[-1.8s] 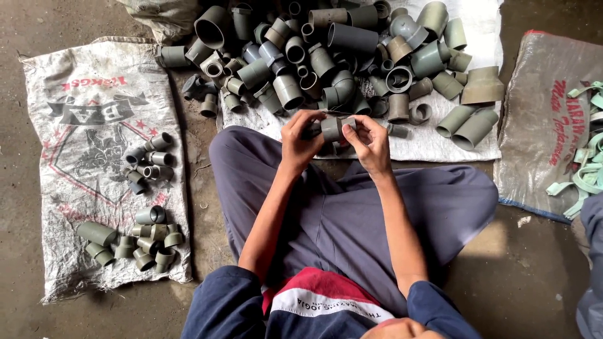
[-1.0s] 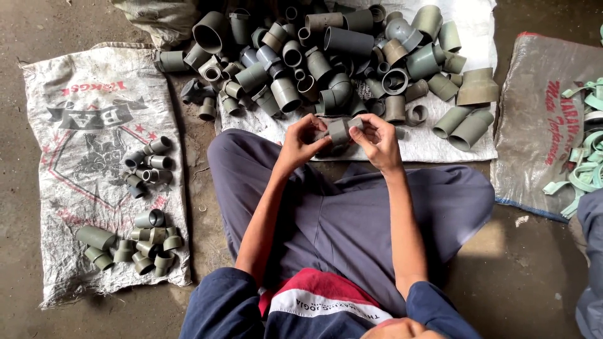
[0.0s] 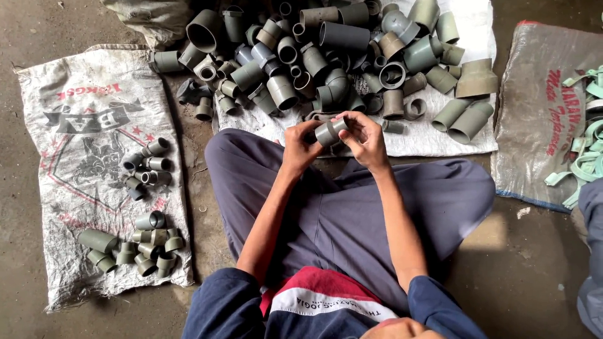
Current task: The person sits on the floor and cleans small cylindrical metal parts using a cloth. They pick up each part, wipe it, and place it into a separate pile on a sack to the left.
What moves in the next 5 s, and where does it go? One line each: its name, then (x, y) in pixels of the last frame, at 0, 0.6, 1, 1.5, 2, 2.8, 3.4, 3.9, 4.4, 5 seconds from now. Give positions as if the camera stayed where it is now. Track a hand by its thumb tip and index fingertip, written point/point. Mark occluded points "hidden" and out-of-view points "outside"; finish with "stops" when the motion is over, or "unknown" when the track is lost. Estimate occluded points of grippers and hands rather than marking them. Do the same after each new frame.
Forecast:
grey pipe coupling with collar: (329, 132) (328, 134) (331, 133) (331, 134) (326, 138) (335, 142) (334, 140) stops
left hand: (328, 135)/(327, 128) (324, 138)/(320, 134) (326, 140)/(317, 123) (324, 140)/(329, 130) (314, 148)/(320, 132) (330, 150)/(332, 142) (323, 143)/(333, 127) (328, 143)/(333, 133) (327, 136)/(330, 129) (326, 140)/(325, 133)
right hand: (336, 130)/(336, 116) (335, 123)/(338, 122) (340, 123)/(339, 120) (339, 126)/(338, 112) (331, 135)/(331, 128) (339, 141)/(337, 125) (338, 131)/(340, 139) (343, 133)/(342, 124) (344, 125)/(342, 117) (343, 126)/(342, 136)

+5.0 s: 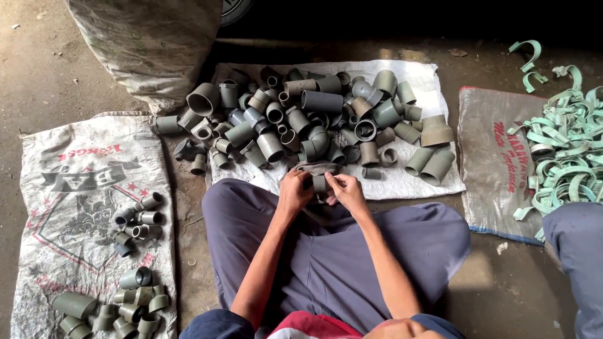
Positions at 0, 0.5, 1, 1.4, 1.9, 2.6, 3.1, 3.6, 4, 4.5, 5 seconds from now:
grey pipe coupling with collar: (321, 183) (323, 182) (322, 184) (343, 155) (346, 181) (342, 169) (333, 174) (330, 175) stops
small flat grey scraper: hidden hidden hidden (286, 168) (291, 166) (297, 159) (316, 170) hidden hidden hidden hidden
left hand: (312, 187)/(310, 181) (317, 187)/(312, 184) (313, 187)/(310, 178) (294, 160)/(290, 165) (298, 161)/(293, 165) (293, 163)/(296, 160) (314, 172)/(313, 166) (323, 182)/(321, 173) (322, 182)/(319, 177) stops
right hand: (326, 174)/(326, 183) (327, 179)/(326, 173) (327, 173)/(332, 192) (354, 158)/(343, 170) (345, 176)/(340, 166) (337, 170)/(344, 151) (323, 178)/(332, 161) (323, 178)/(328, 167) stops

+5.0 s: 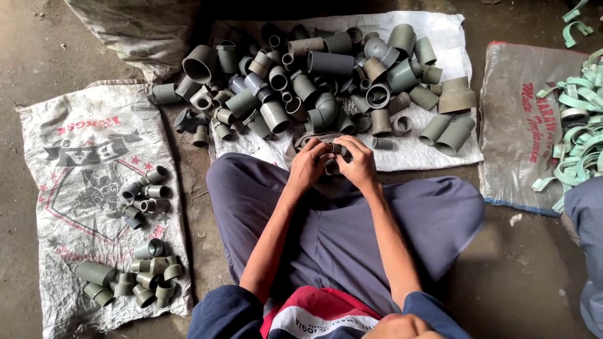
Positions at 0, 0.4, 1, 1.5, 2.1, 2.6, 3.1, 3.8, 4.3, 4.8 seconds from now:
grey pipe coupling with collar: (337, 150) (337, 152) (338, 151) (329, 147) (367, 134) (357, 141) (311, 152) (97, 293) (108, 294) (117, 282)
small flat grey scraper: hidden hidden hidden (316, 150) hidden hidden hidden (318, 159) (317, 160) (309, 130)
left hand: (335, 154)/(331, 150) (334, 156)/(333, 152) (334, 157)/(333, 153) (326, 150)/(320, 146) (325, 144)/(322, 143) (310, 134)/(301, 115) (317, 167)/(304, 146) (106, 282)/(98, 286) (121, 283)/(124, 287) (142, 245)/(150, 265)
right hand: (333, 152)/(334, 142) (333, 153)/(334, 144) (336, 155)/(335, 145) (329, 151)/(336, 141) (358, 134)/(369, 125) (371, 132)/(359, 127) (333, 158)/(327, 136) (320, 153)/(319, 146) (322, 153)/(319, 146) (306, 139)/(311, 128)

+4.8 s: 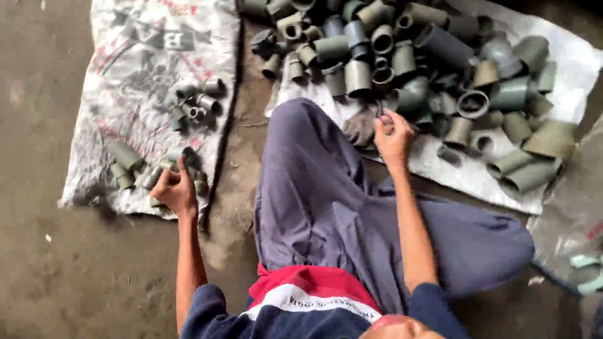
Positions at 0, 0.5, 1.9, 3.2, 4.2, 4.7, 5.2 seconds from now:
brown-grey cloth rag: (361, 128) (351, 128) (498, 156) (452, 166) (457, 171) stops
small flat grey scraper: (382, 113) hidden hidden (482, 150) stops
grey-green pipe elbow: (412, 97) (412, 97) (412, 97) (401, 72) (338, 63) (339, 63) (338, 116)
left hand: (183, 157)/(183, 178) (196, 147)/(193, 158) (395, 125)/(399, 96) (389, 99)/(400, 91) (358, 79)/(331, 75) (356, 77)/(324, 73) (383, 132)/(391, 117)
right hand: (374, 120)/(384, 111) (359, 109)/(363, 107) (555, 133)/(556, 136) (488, 151)/(488, 153) stops

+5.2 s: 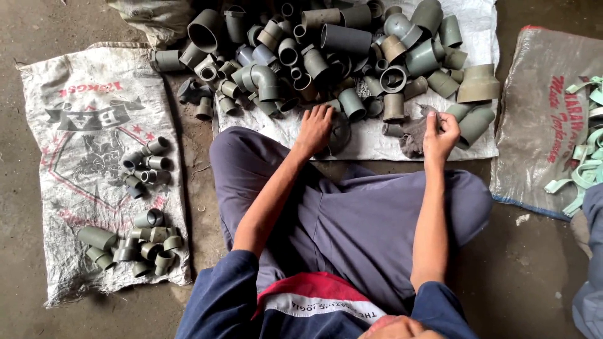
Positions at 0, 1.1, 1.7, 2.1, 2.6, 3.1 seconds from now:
brown-grey cloth rag: (416, 136) (428, 131) (402, 122) (376, 131) (378, 133) (377, 136)
small olive pipe coupling: hidden hidden (337, 114) (339, 122) (346, 115) (352, 121)
left hand: (332, 126)/(333, 110) (346, 88)/(338, 82) (324, 104)/(333, 95) (333, 112)/(337, 101) (343, 119)/(335, 103) (348, 125)/(343, 124)
right hand: (432, 112)/(433, 114) (460, 111)/(462, 111) (405, 109)/(406, 104) (356, 129)/(356, 119) (360, 127)/(365, 116) (358, 134)/(358, 130)

